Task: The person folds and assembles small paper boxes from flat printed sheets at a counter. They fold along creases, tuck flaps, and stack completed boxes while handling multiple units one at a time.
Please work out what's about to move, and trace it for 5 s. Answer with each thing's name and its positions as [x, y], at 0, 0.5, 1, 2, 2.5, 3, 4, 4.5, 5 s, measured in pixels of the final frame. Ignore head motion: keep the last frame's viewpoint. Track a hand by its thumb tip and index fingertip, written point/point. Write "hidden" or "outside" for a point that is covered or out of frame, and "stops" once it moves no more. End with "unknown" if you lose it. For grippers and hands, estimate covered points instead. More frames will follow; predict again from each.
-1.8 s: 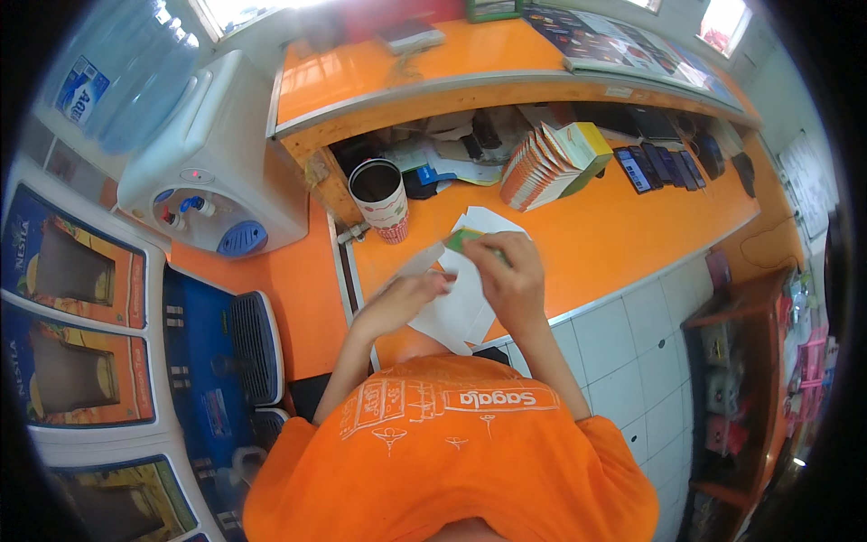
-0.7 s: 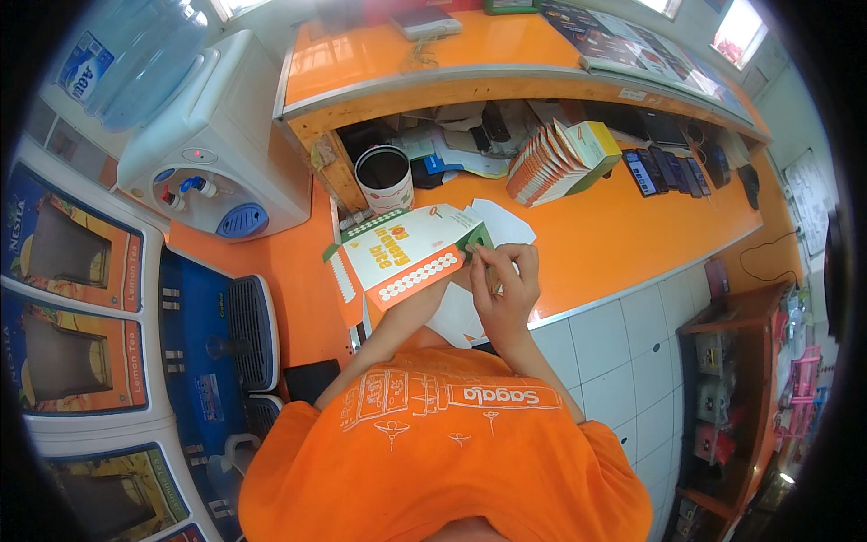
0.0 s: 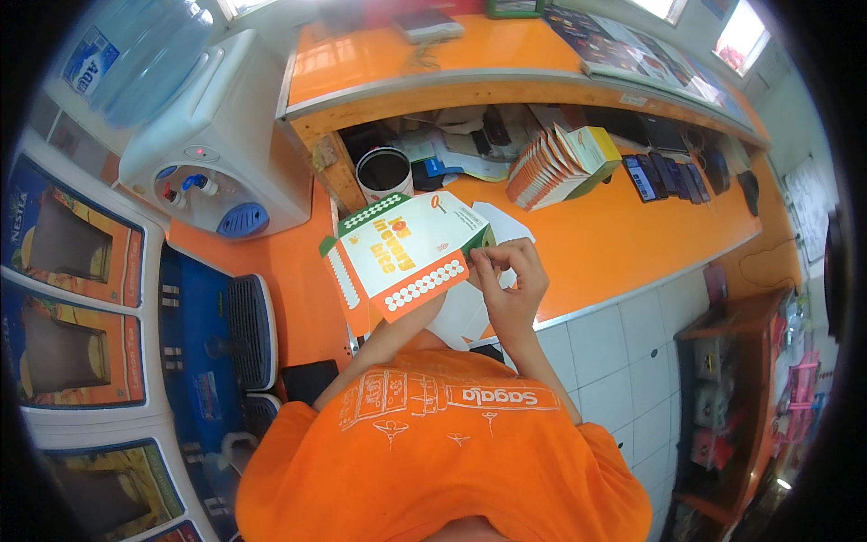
printed paper food box: [410, 253] [423, 215] [448, 221] [424, 225] [435, 227] [435, 232] [440, 235] [489, 222] [489, 214]
left hand: [458, 250]/[450, 229] [459, 242]/[455, 219] [481, 249]/[479, 234] [408, 239]/[415, 227] [434, 254]/[437, 232] [437, 256]/[436, 237] [449, 263]/[448, 247] [491, 257]/[487, 242] [486, 262]/[484, 240]
right hand: [477, 256]/[484, 254] [483, 254]/[487, 240] [489, 260]/[493, 249] [525, 236]/[532, 238] [531, 235]/[543, 243] [534, 241]/[535, 226] [523, 247]/[531, 230] [509, 273]/[553, 230] [484, 275]/[529, 233]

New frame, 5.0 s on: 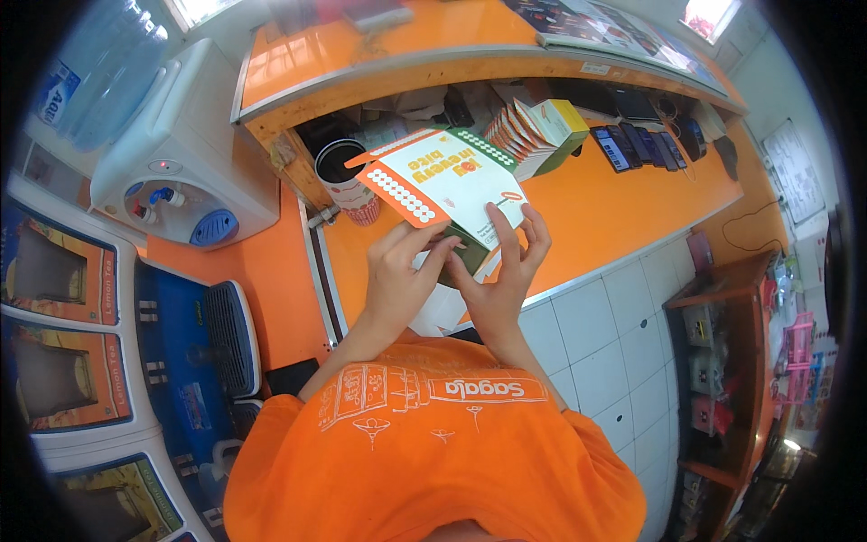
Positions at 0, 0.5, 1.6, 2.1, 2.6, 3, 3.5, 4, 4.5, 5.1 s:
printed paper food box: [447, 194] [433, 206] [380, 264] [364, 246] [461, 294] [525, 194] [469, 259] [471, 192] [440, 234] [464, 233]
left hand: [449, 243]/[445, 221] [448, 234]/[446, 214] [433, 247]/[427, 226] [435, 253]/[427, 229] [441, 294]/[447, 265] [470, 240]/[450, 186] [420, 214]/[408, 165] [437, 221]/[431, 179] [434, 238]/[457, 215] [440, 234]/[446, 213]
right hand: [450, 257]/[491, 209] [454, 246]/[495, 202] [469, 234]/[470, 227] [449, 255]/[461, 243] [484, 231]/[492, 209] [510, 219]/[510, 207] [469, 269]/[476, 241] [496, 228]/[492, 215] [506, 206]/[494, 213] [479, 218]/[481, 207]

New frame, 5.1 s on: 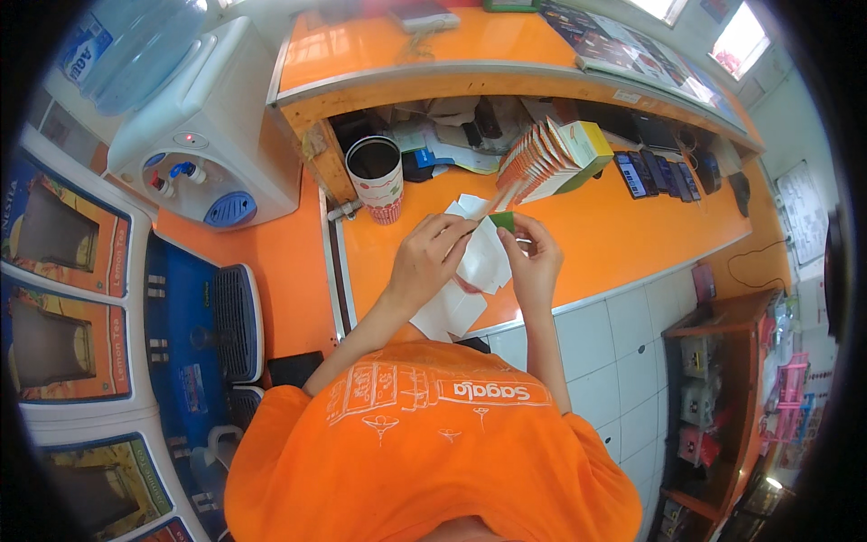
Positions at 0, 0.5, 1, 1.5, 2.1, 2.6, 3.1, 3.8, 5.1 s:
printed paper food box: [488, 244] [498, 253] [497, 249] [466, 251] [465, 249] [411, 228] [425, 234] [433, 239] [475, 287]
left hand: [464, 242]/[474, 223] [464, 231]/[463, 211] [472, 229]/[472, 219] [439, 216]/[431, 186] [448, 223]/[451, 223] [458, 236]/[463, 221] [461, 243]/[474, 220] [462, 235]/[464, 215] [456, 210]/[456, 227]
right hand: [503, 230]/[507, 220] [499, 233]/[502, 219] [484, 239]/[494, 219] [493, 245]/[490, 224] [488, 252]/[484, 239] [486, 240]/[486, 234] [481, 240]/[482, 231] [467, 245]/[474, 229] [517, 241]/[492, 259]

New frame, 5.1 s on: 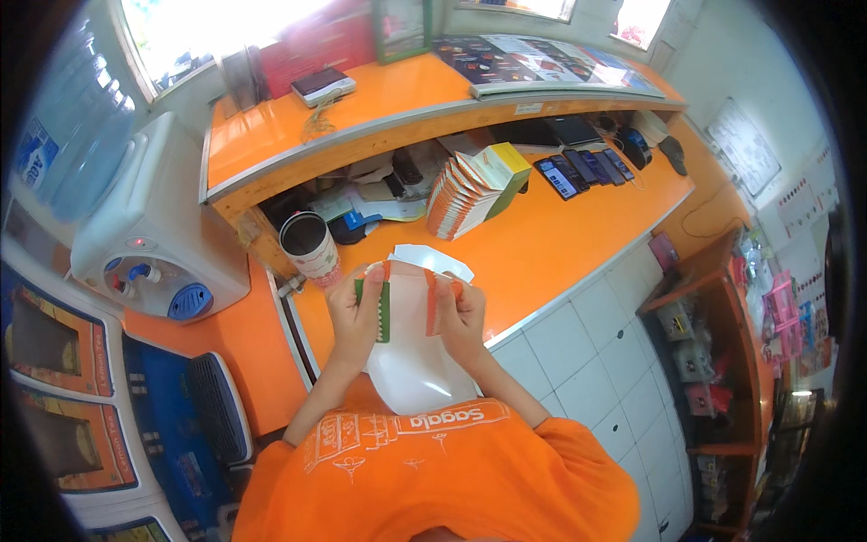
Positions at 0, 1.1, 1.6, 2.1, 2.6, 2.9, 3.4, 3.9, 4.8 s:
printed paper food box: [413, 332] [405, 334] [405, 335] [388, 325] [393, 297] [393, 301] [416, 307] [392, 275] [409, 312]
left hand: [379, 268]/[385, 282] [394, 301]/[399, 254] [396, 297]/[393, 253] [379, 272]/[377, 250] [374, 274]/[356, 228] [381, 280]/[363, 246] [400, 315]/[379, 259] [405, 331]/[346, 243] [396, 281]/[390, 249]
right hand: [439, 282]/[424, 302] [431, 293]/[435, 257] [426, 291]/[426, 261] [426, 291]/[432, 250] [424, 298]/[429, 250] [425, 294]/[414, 274] [445, 265]/[445, 263] [456, 283]/[446, 242] [458, 350]/[423, 341]

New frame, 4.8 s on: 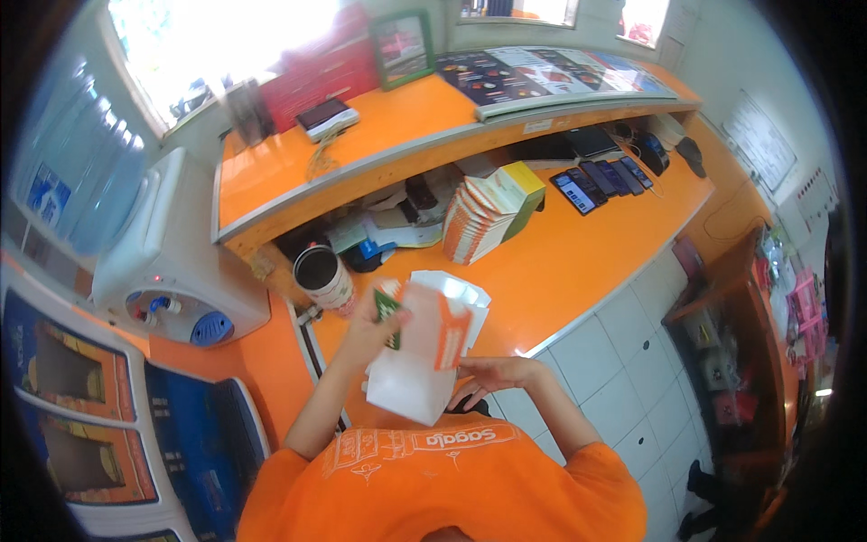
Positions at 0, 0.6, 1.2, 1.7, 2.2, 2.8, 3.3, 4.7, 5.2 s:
printed paper food box: [420, 346] [531, 242] [495, 203] [503, 187] [488, 201] [482, 210] [498, 189] stops
printed paper food box: [458, 295] [458, 295] [458, 295] [458, 295] [458, 295] [458, 295] [414, 328] [376, 335] [374, 336]
left hand: [407, 315]/[401, 282] [480, 272]/[498, 269] [477, 231]/[473, 209] [517, 187]/[497, 176] [475, 239]/[482, 216] [477, 272]/[479, 232] [434, 391]/[437, 356] [429, 302]/[430, 294] [433, 299]/[435, 292]
right hand: [471, 380]/[438, 370] [525, 239]/[530, 216] [488, 190]/[514, 164] [496, 187]/[513, 165] [489, 188]/[513, 167] [489, 193]/[511, 164] [436, 298]/[445, 266] [457, 297]/[462, 282] [445, 302]/[454, 281]

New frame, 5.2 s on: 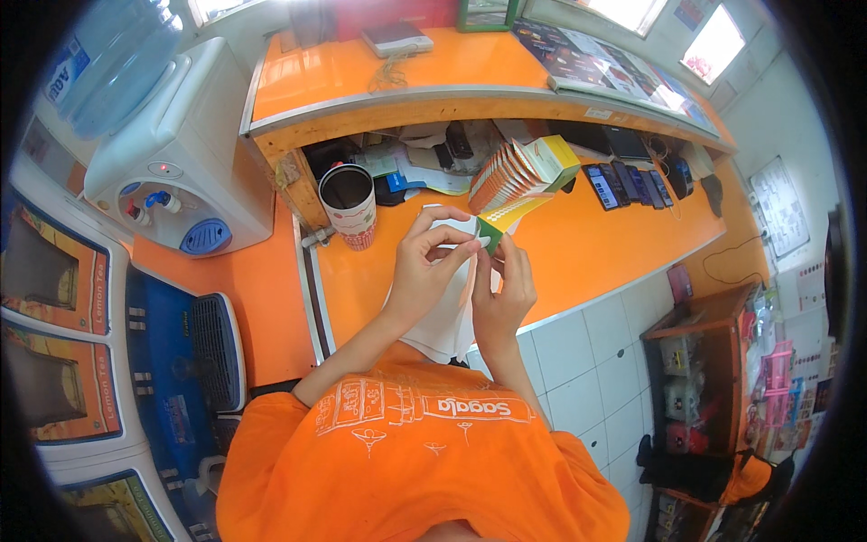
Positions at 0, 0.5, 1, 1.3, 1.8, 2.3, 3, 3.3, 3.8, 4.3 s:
printed paper food box: [467, 264] [463, 258] [458, 271] [448, 265] [427, 267] [404, 247] [438, 237] [489, 250] [513, 238] [497, 253]
left hand: [475, 246]/[477, 240] [470, 249]/[471, 238] [407, 217]/[400, 193] [415, 232]/[423, 235] [447, 251]/[439, 228] [436, 275]/[443, 257] [445, 238]/[446, 212] [426, 255]/[406, 213] [438, 284]/[451, 257] [449, 261]/[446, 247]
right hand: [482, 252]/[499, 234] [469, 259]/[484, 231] [508, 253]/[528, 238] [483, 265]/[483, 251] [462, 272]/[464, 263] [459, 274]/[465, 265] [433, 297]/[426, 292] [497, 255]/[491, 242] [484, 252]/[486, 241] [486, 252]/[491, 247]

